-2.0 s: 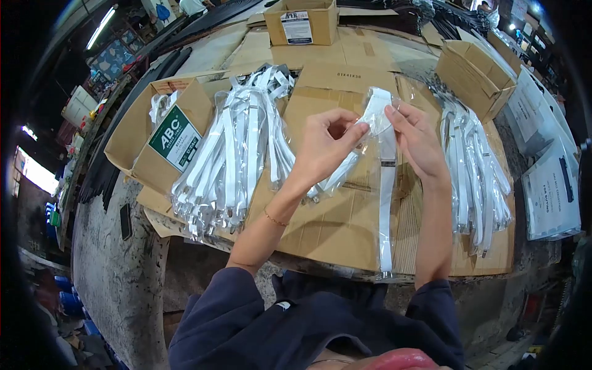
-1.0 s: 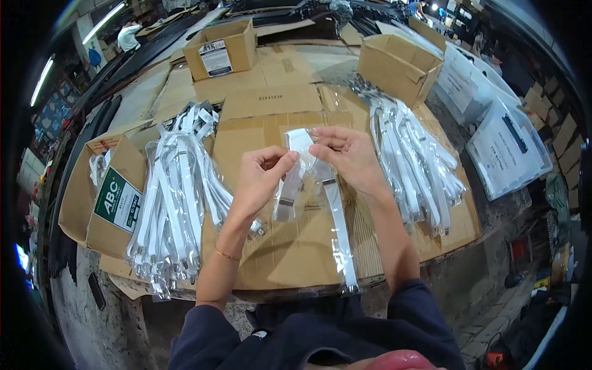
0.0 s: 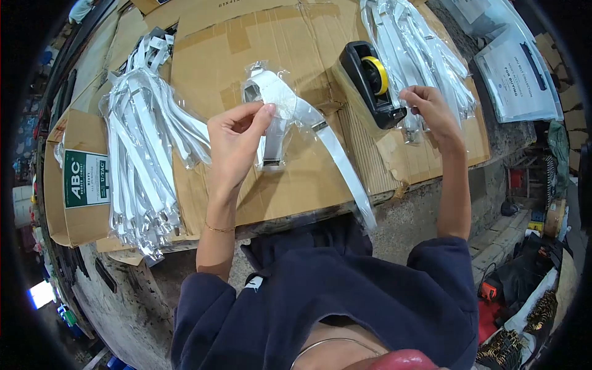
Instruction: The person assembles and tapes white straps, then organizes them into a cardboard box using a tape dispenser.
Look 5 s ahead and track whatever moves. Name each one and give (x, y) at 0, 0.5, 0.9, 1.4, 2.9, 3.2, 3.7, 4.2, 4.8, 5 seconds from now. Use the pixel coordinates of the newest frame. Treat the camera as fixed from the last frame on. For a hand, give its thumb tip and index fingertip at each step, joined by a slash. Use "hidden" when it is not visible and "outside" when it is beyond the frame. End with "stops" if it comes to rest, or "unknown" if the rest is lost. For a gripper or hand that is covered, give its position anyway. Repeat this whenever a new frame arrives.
white suspender straps in clear plastic sleeve: (283, 102) (291, 104) (294, 107) (309, 112) (311, 113) (305, 114) (309, 128) (245, 90) hidden hidden
left hand: (270, 109)/(273, 112) (278, 108)/(279, 110) (286, 114)/(287, 116) (295, 120)/(294, 119) (297, 124)/(296, 118) (305, 125)/(304, 130) (308, 152)/(301, 145) outside unknown
right hand: (403, 94)/(404, 101) (406, 127)/(408, 120) (403, 131)/(399, 114) (338, 121)/(339, 109) (333, 114)/(339, 115) (314, 111)/(313, 107) (321, 79)/(302, 87) outside unknown

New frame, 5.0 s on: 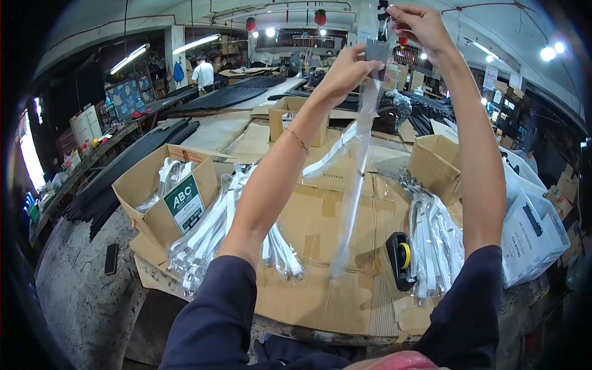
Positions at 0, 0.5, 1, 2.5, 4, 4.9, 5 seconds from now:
white suspender straps in clear plastic sleeve: (364, 125) (371, 160) (351, 172) (341, 201) (331, 221) (330, 232) (329, 231)
left hand: (385, 65)/(384, 64) (377, 60)/(391, 71) (371, 82)/(384, 89) (358, 137)/(365, 134) (343, 178)/(353, 182) (334, 191)/(346, 191) (333, 190)/(345, 191)
right hand: (390, 9)/(387, 12) (385, 26)/(382, 26) (380, 48)/(378, 51) (373, 95)/(366, 97) (355, 140)/(352, 140) (355, 150)/(351, 151) (352, 150)/(348, 151)

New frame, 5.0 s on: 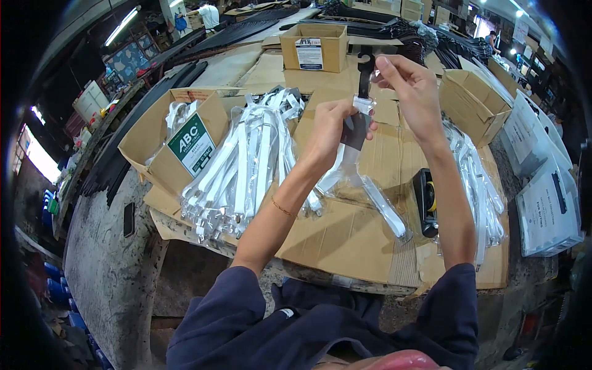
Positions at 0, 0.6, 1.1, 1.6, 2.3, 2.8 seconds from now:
white suspender straps in clear plastic sleeve: (350, 165) (350, 173) (343, 175) (359, 179) (351, 179) (348, 185)
left hand: (354, 113)/(369, 115) (364, 125)/(373, 124) (354, 125)/(362, 125) (373, 154)/(377, 148) (368, 136)/(375, 130) (364, 125)/(371, 130)
right hand: (376, 64)/(371, 66) (377, 70)/(367, 74) (357, 89)/(353, 87) (372, 82)/(366, 76) (373, 74)/(371, 70) (363, 83)/(356, 81)

